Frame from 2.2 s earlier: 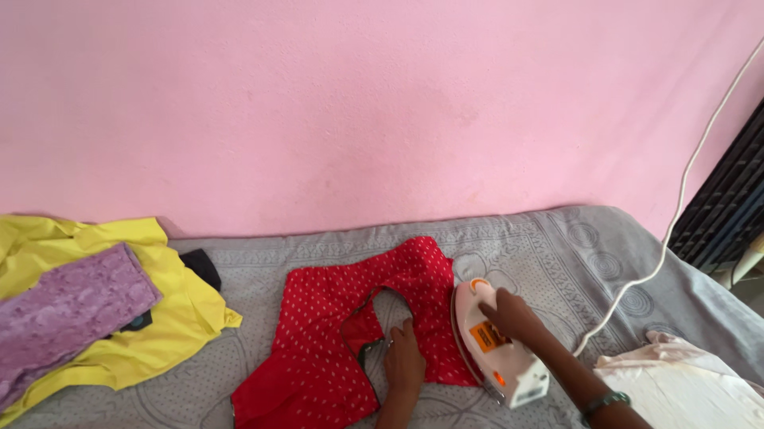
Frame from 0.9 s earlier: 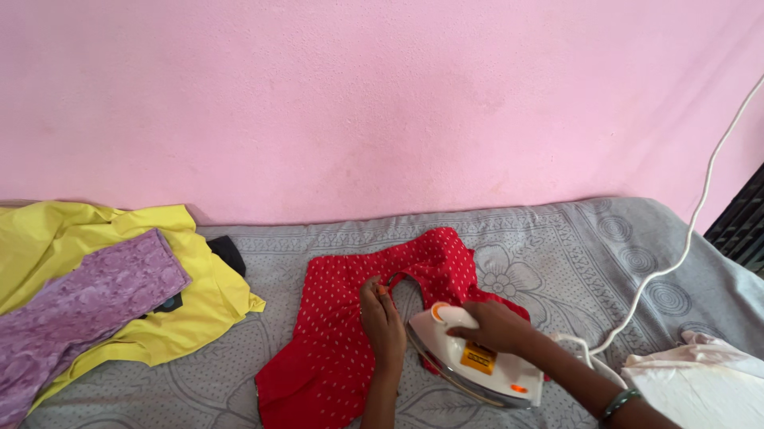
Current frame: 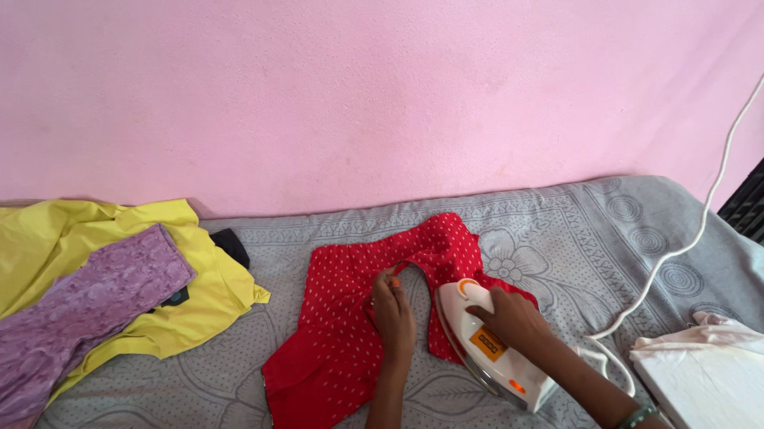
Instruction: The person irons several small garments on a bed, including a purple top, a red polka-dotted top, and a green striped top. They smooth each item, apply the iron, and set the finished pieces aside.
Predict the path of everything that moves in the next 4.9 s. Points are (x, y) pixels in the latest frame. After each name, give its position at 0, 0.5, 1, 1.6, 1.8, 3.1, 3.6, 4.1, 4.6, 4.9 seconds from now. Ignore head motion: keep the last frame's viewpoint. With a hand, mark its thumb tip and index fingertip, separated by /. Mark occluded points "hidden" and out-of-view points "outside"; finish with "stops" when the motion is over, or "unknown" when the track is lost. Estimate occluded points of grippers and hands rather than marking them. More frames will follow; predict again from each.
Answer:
white electric iron: (489, 343) (533, 364) (548, 313) (632, 290) (666, 305) (668, 314) (653, 308) (631, 310) (519, 342) (497, 285)
red polka-dotted top: (364, 310) (364, 310) (364, 310) (404, 306) (409, 315) (399, 311) (419, 308) (414, 311) (414, 311) (405, 323)
left hand: (395, 282)/(392, 270) (462, 328)/(450, 302) (487, 356)/(463, 316) (487, 349)/(480, 350) (503, 327)/(497, 327) (568, 327)/(546, 297) (544, 379)/(539, 369) (468, 298)/(451, 272) (410, 308)/(376, 278) (411, 389)/(390, 334)
right hand: (468, 311)/(495, 310) (514, 319)/(551, 330) (533, 271)/(561, 281) (642, 265)/(675, 275) (670, 277)/(709, 289) (671, 285)/(704, 297) (657, 281)/(690, 290) (625, 281)/(653, 282) (501, 314)/(525, 308) (481, 252)/(504, 251)

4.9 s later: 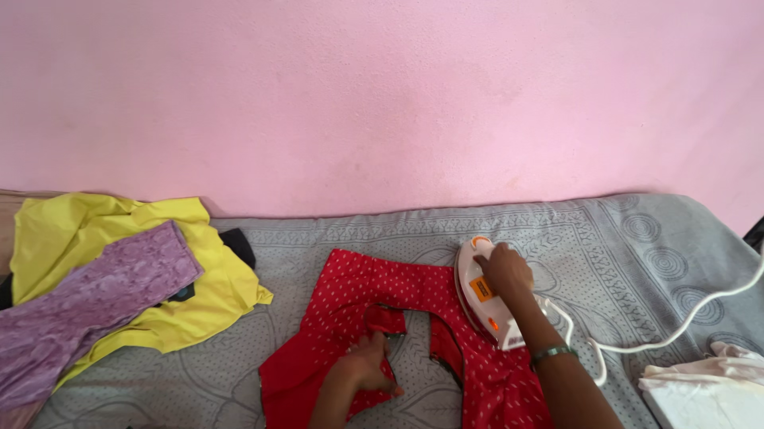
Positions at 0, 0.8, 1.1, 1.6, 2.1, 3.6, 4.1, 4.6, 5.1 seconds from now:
white electric iron: (491, 293) (473, 297) (476, 305) (499, 367) (453, 295) (371, 278) (446, 282) (486, 313) (494, 395)
red polka-dotted top: (394, 328) (369, 315) stops
left hand: (397, 396)/(380, 339) (343, 296)/(330, 279) (329, 295)/(326, 280) (325, 298)/(320, 279) (330, 301)/(321, 279) (327, 299)/(316, 281) (330, 302)/(318, 283) stops
right hand: (474, 258)/(499, 258) (454, 258)/(480, 260) (452, 274)/(467, 271) (498, 343)/(532, 342) (443, 281)/(455, 266) (353, 260)/(381, 252) (427, 257)/(453, 254) (466, 272)/(488, 285) (509, 379)/(538, 389)

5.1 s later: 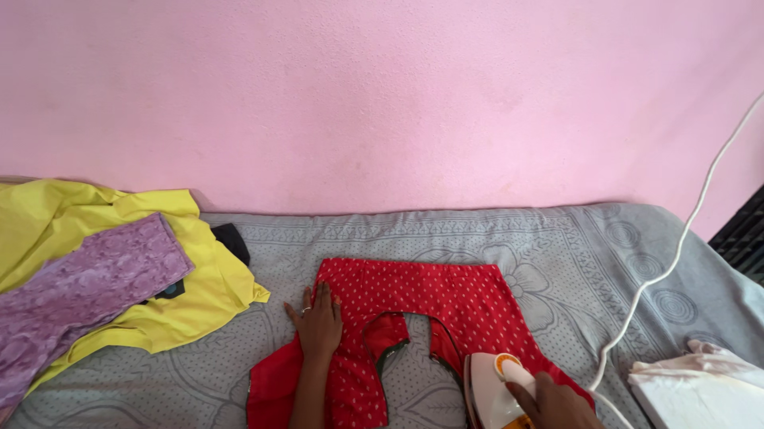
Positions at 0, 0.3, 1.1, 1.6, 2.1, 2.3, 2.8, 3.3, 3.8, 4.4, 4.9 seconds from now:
white electric iron: (501, 396) (506, 369) (552, 282) (584, 283) stops
red polka-dotted top: (406, 319) (406, 319) (406, 319) (419, 304) (428, 208) (425, 320) (417, 338) (412, 343) (397, 389) (95, 233) (95, 233)
dark green striped top: outside outside outside outside outside outside outside outside outside outside (298, 384)
left hand: (337, 301)/(322, 285) (336, 303)/(322, 286) (337, 302)/(321, 283) (341, 274)/(337, 275) (267, 260)/(287, 242) (287, 371)/(310, 360) (424, 382)/(421, 352) (331, 387)/(311, 334) (350, 357)/(369, 316) (96, 400)/(53, 365) (321, 339)/(306, 301)
right hand: (512, 381)/(538, 390) (498, 325)/(524, 340) (538, 251)/(557, 255) (484, 282)/(496, 268) (539, 194)/(524, 193) (533, 324)/(524, 320) (569, 269)/(570, 256) (510, 358)/(526, 340) (405, 340)/(383, 309) (184, 367)/(177, 326) (342, 382)/(337, 330)

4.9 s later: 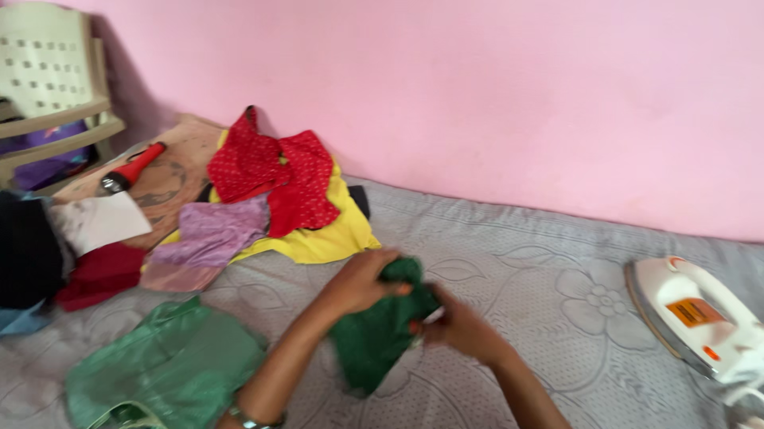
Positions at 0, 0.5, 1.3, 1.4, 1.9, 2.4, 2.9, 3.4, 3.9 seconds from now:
dark green striped top: (380, 328) (547, 297) (533, 310) (535, 307) (535, 319) (564, 217) (493, 318) (484, 308) (464, 304)
left hand: (405, 290)/(400, 259) (520, 312)/(517, 292) (521, 302)/(540, 267) (517, 291)/(553, 273) (503, 248)/(494, 236) (435, 135)/(419, 134) (482, 369)/(479, 336) (471, 321)/(483, 310) (408, 329)/(412, 316)
right hand: (414, 330)/(419, 292) (605, 354)/(601, 344) (543, 313)/(553, 288) (547, 312)/(538, 288) (646, 290)/(634, 267) (648, 167)/(645, 159) (553, 362)/(545, 353) (575, 270)/(586, 269) (578, 334)/(560, 295)

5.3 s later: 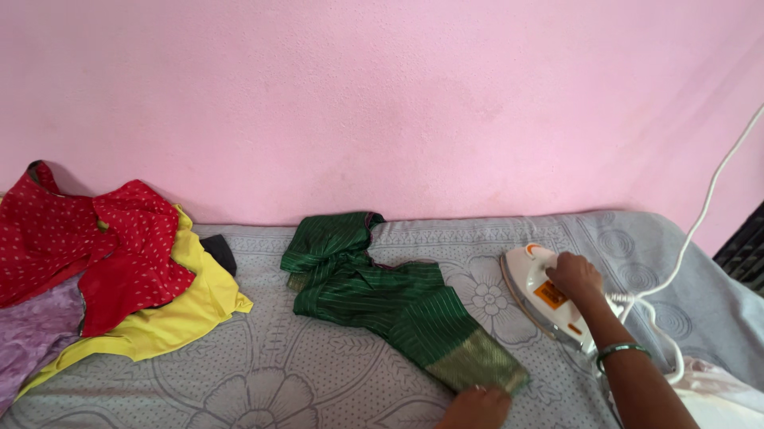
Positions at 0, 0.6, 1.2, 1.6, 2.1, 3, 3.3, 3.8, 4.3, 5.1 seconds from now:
white electric iron: (553, 297) (496, 366) (428, 322) (439, 403) (401, 349) (445, 355) (440, 326) (438, 415) (543, 395) (571, 351)
dark green striped top: (388, 298) (375, 305) (355, 302) stops
left hand: (509, 417)/(511, 404) outside (421, 381)/(416, 375) (358, 323)/(347, 300) (342, 310)/(337, 299) (397, 340)/(388, 314) (390, 328)/(379, 307) (354, 312)/(360, 293) (436, 425)/(432, 369) (359, 325)/(340, 312)
right hand: (549, 272)/(561, 268) (503, 331)/(511, 321) (442, 292)/(446, 287) (476, 387)/(482, 375) (419, 316)/(427, 307) (474, 319)/(481, 311) (458, 298)/(462, 290) (463, 396)/(450, 373) (557, 367)/(561, 329) (578, 337)/(592, 314)

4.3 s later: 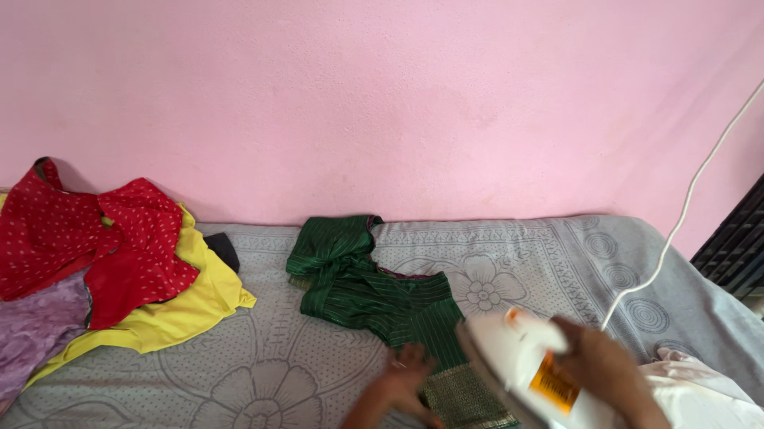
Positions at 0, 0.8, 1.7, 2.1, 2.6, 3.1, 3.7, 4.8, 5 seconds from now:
white electric iron: (537, 372) (553, 335) (444, 317) (449, 343) (454, 339) (448, 319) (388, 310) (360, 329) (353, 305)
dark green striped top: (382, 304) (382, 304) (344, 303) (357, 302) (363, 295) (275, 256) stops
left hand: (432, 414)/(427, 362) (357, 319)/(339, 306) (311, 339)/(294, 343) (365, 288)/(375, 280) (361, 274)/(362, 265) (343, 322)/(325, 298) (306, 317)/(298, 318) (236, 315)/(245, 307) (268, 309)/(266, 302)
right hand: (547, 355)/(550, 320) (565, 327)/(578, 306) (449, 296)/(438, 279) (463, 319)/(461, 306) (464, 318)/(456, 304) (449, 300)/(445, 285) (389, 294)/(382, 277) (356, 311)/(351, 296) (357, 275)/(357, 264)

